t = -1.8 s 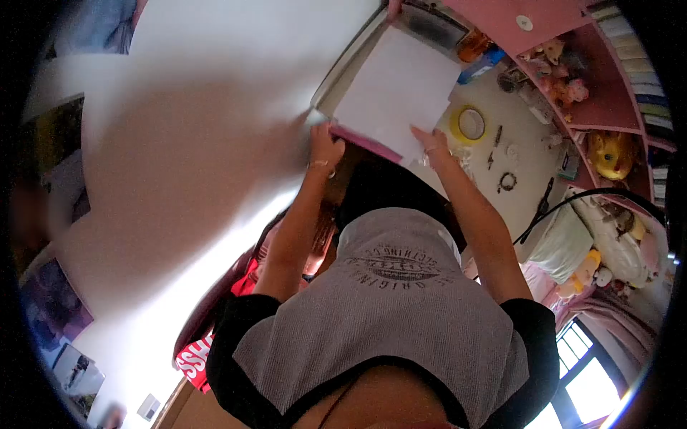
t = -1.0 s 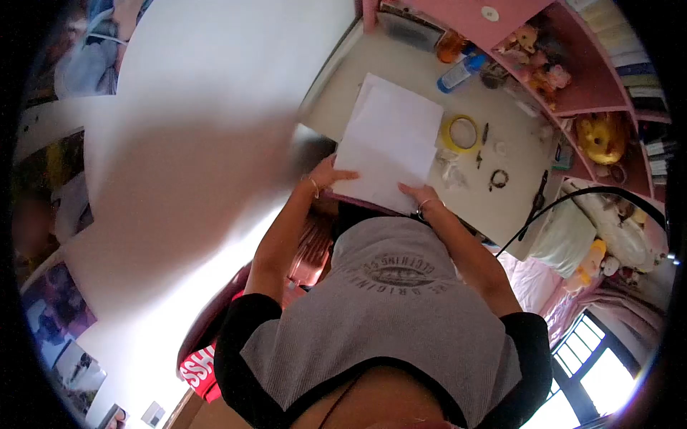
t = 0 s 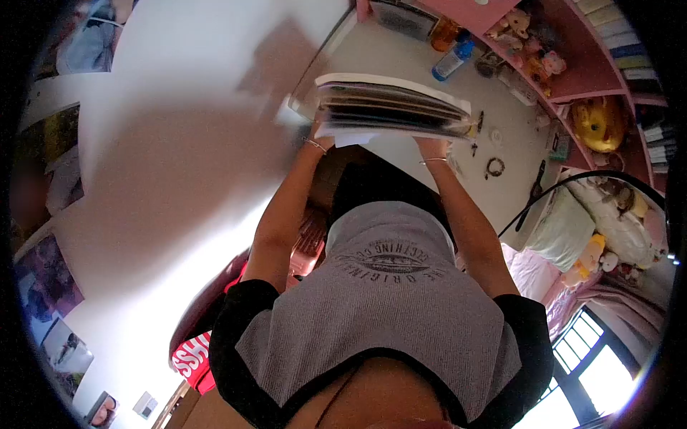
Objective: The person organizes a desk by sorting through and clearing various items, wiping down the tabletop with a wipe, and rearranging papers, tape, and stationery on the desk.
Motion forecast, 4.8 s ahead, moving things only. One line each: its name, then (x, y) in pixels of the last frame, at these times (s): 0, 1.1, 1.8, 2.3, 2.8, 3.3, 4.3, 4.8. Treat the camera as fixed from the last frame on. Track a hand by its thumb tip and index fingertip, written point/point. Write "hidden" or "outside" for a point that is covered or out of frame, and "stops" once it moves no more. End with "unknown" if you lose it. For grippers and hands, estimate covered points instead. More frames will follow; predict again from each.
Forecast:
stack of white papers and books: (393, 109) (418, 107) (507, 208) (516, 187) (513, 164) stops
yellow tape roll: (471, 129) (471, 129) (471, 129) (471, 129) (437, 106) (351, 126) (476, 112) (473, 109)
crumpled white wipe: (449, 159) (449, 159) (449, 159) (449, 159) (443, 143) hidden hidden (421, 130)
left hand: (339, 115)/(344, 107) (388, 125)/(385, 106) (501, 206)/(486, 182) (472, 154)/(471, 139) (437, 130)/(433, 121) (359, 146)/(354, 140) (468, 125)/(471, 116) (461, 71)/(441, 46)
right hand: (405, 134)/(424, 115) (438, 149)/(456, 134) (506, 229)/(511, 232) (510, 189)/(520, 184) (429, 164)/(437, 143) (448, 73)/(456, 61) (413, 158)/(416, 139) (414, 156)/(417, 133)

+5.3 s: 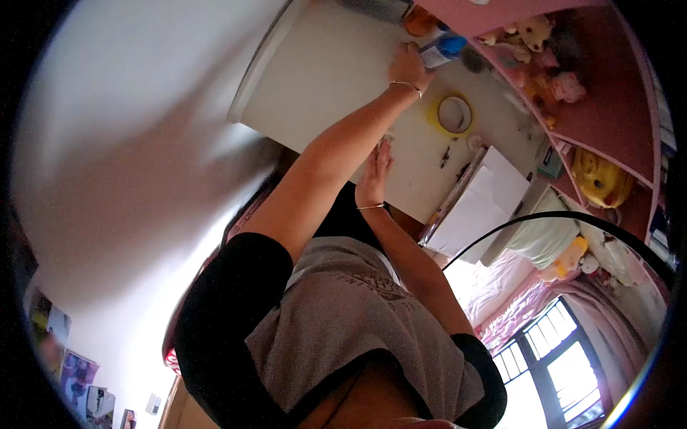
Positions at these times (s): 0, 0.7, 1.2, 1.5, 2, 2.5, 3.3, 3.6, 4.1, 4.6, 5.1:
crumpled white wipe: (386, 139) (362, 37) (369, 51) (352, 3) (286, 28) outside (216, 71) (272, 98) (370, 156) (400, 113) (319, 26)
flat clear plastic packet: (375, 9) (375, 9) (356, 21) (270, 145) (249, 174) (270, 189) (239, 180) (227, 132) (360, 8) (369, 9) (363, 2)
left hand: (433, 72)/(412, 43) (324, 43)/(322, 25) (331, 28)/(328, 19) (250, 158)/(243, 154) (228, 194)/(225, 188) (249, 205)/(242, 201) (218, 212)/(213, 210) (203, 165)/(197, 163) outside outside (254, 142)/(255, 135)
right hand: (370, 169)/(373, 142) (366, 59)/(365, 41) (378, 69)/(377, 54) (359, 14)/(361, 4) (313, 46)/(304, 39) (302, 9)/outside (250, 82)/(245, 74) (246, 131)/(236, 128) (371, 164)/(368, 153) (394, 128)/(399, 117) (330, 38)/(327, 28)

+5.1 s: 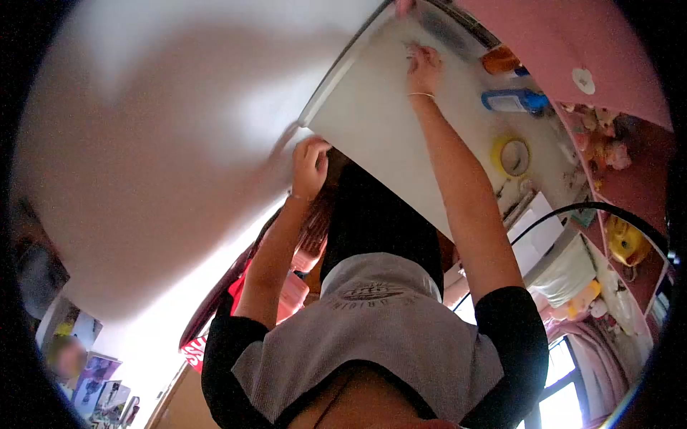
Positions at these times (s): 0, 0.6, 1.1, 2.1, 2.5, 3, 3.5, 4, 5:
stack of white papers and books: (531, 232) (531, 232) (531, 232) (527, 269) (539, 283) (483, 230) (412, 127) (405, 106) (400, 113)
crumpled white wipe: (414, 50) (375, 173) (470, 228) (448, 211) (443, 206) (445, 209) (448, 212) stops
left hand: (324, 152)/(327, 145) (368, 163)/(375, 158) (494, 189)/(503, 180) (501, 264)/(500, 240) (513, 279)/(515, 247) (427, 211)/(437, 178) (369, 119)/(368, 96) (362, 103)/(359, 84) (418, 154)/(435, 141)
right hand: (413, 61)/(411, 49) (379, 183)/(372, 173) (466, 241)/(475, 230) (435, 222)/(450, 212) (436, 217)/(447, 206) (441, 224)/(448, 213) (448, 227)/(452, 214) stops

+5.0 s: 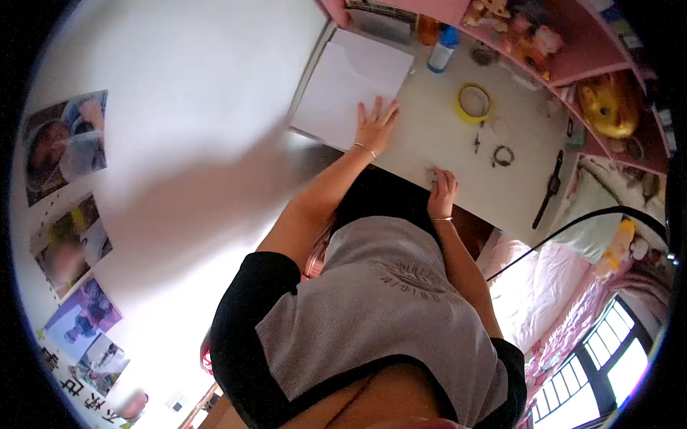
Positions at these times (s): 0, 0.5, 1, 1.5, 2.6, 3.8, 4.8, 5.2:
yellow tape roll: (473, 103) (473, 103) (465, 109) (347, 65) (365, 28) stops
crumpled white wipe: (433, 175) (453, 152) (454, 186) (493, 195) stops
black and clear pen: (478, 136) (478, 136) (478, 136) (478, 136) (478, 136) (478, 136) (342, 86) (340, 92)
left hand: (386, 126)/(397, 111) (401, 132)/(408, 114) (454, 126)/(458, 121) (344, 88)/(350, 79) (368, 31)/(370, 16) (418, 112)/(425, 99) (343, 98)/(341, 93) (440, 115)/(442, 100)
right hand: (437, 185)/(436, 171) (450, 166)/(454, 152) (460, 199)/(456, 185) (491, 206)/(500, 195) stops

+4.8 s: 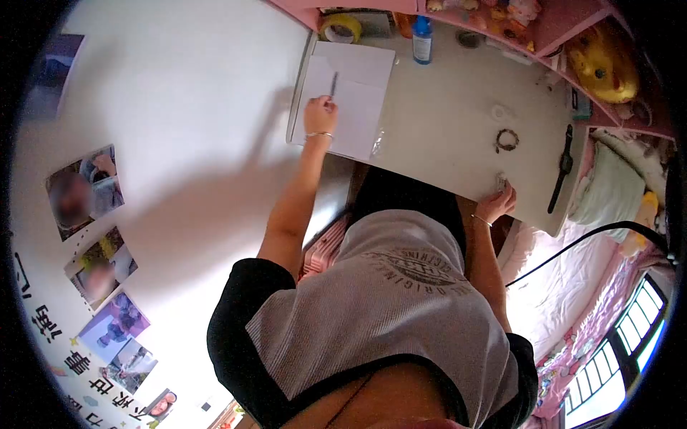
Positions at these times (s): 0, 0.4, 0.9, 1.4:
crumpled white wipe: (500, 181) (503, 181) (506, 178) (545, 151)
left hand: (335, 105)/(332, 101) (432, 108)/(431, 92) (489, 122)/(494, 108) (356, 107)/(339, 99)
right hand: (498, 193)/(508, 181) (498, 193)/(508, 182) (508, 190)/(513, 180) (548, 152)/(548, 152)

